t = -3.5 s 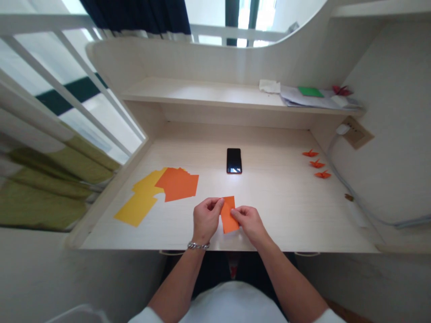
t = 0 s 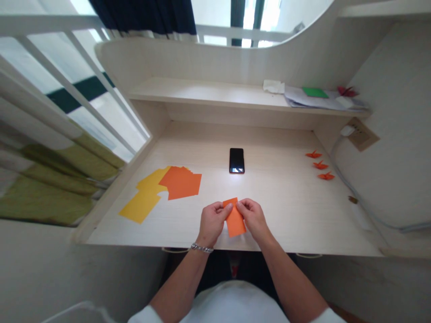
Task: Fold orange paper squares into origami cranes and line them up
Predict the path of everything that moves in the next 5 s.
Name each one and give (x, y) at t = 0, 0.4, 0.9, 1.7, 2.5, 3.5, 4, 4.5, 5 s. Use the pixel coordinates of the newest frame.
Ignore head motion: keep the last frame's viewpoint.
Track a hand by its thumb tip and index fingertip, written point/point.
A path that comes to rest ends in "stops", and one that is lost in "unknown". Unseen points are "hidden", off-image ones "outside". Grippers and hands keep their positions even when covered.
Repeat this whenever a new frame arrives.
folded orange paper: (234, 218) (236, 218) (234, 224) (229, 219) (233, 229) (236, 220) (230, 224) (228, 229) (227, 227)
left hand: (233, 206)/(232, 212) (234, 208)/(232, 213) (234, 208)/(234, 206) (228, 202)/(228, 204) (231, 217)/(234, 220) (234, 215)/(236, 214) (235, 214)/(237, 212) (233, 214)/(234, 213) (233, 214)/(233, 209)
right hand: (237, 203)/(237, 208) (238, 199)/(237, 204) (235, 212)/(235, 216) (236, 215)/(234, 218) (239, 211)/(238, 214) (240, 209)/(239, 204) (240, 215)/(238, 212) (243, 215)/(239, 209) (242, 213)/(239, 208)

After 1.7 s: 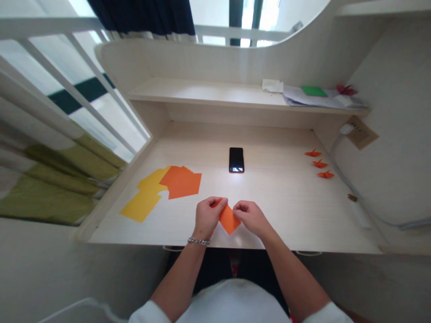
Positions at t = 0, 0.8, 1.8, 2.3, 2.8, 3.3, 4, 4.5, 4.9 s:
folded orange paper: (228, 218) (232, 227) (235, 219) (229, 222) (227, 227) stops
left hand: (228, 201)/(227, 203) (230, 216)/(233, 219) (233, 214)/(235, 213) (234, 212)/(236, 211) (232, 212)/(232, 212) (231, 212)/(232, 208) (231, 211)/(233, 208) (232, 214)/(236, 214) (231, 215)/(239, 212)
right hand: (236, 214)/(233, 216) (238, 210)/(237, 213) (239, 208)/(239, 203) (239, 213)/(237, 211) (241, 213)/(238, 207) (241, 212)/(238, 206) (240, 211)/(238, 206) (244, 212)/(239, 206) (238, 211)/(235, 210)

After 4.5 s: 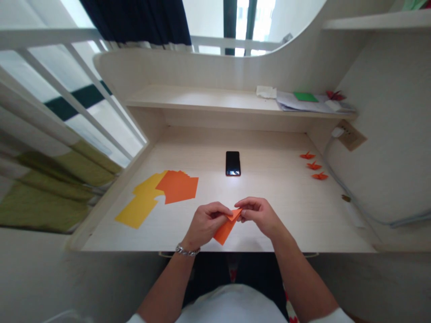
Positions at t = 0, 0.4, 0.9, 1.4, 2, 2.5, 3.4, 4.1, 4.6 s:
right hand: (241, 214)/(236, 208) (235, 213)/(233, 212) (236, 217)/(233, 214) (235, 217)/(232, 214) (233, 217)/(231, 214) (233, 209)/(234, 203) (235, 210)/(234, 212) (236, 204)/(233, 211) (234, 205)/(234, 209)

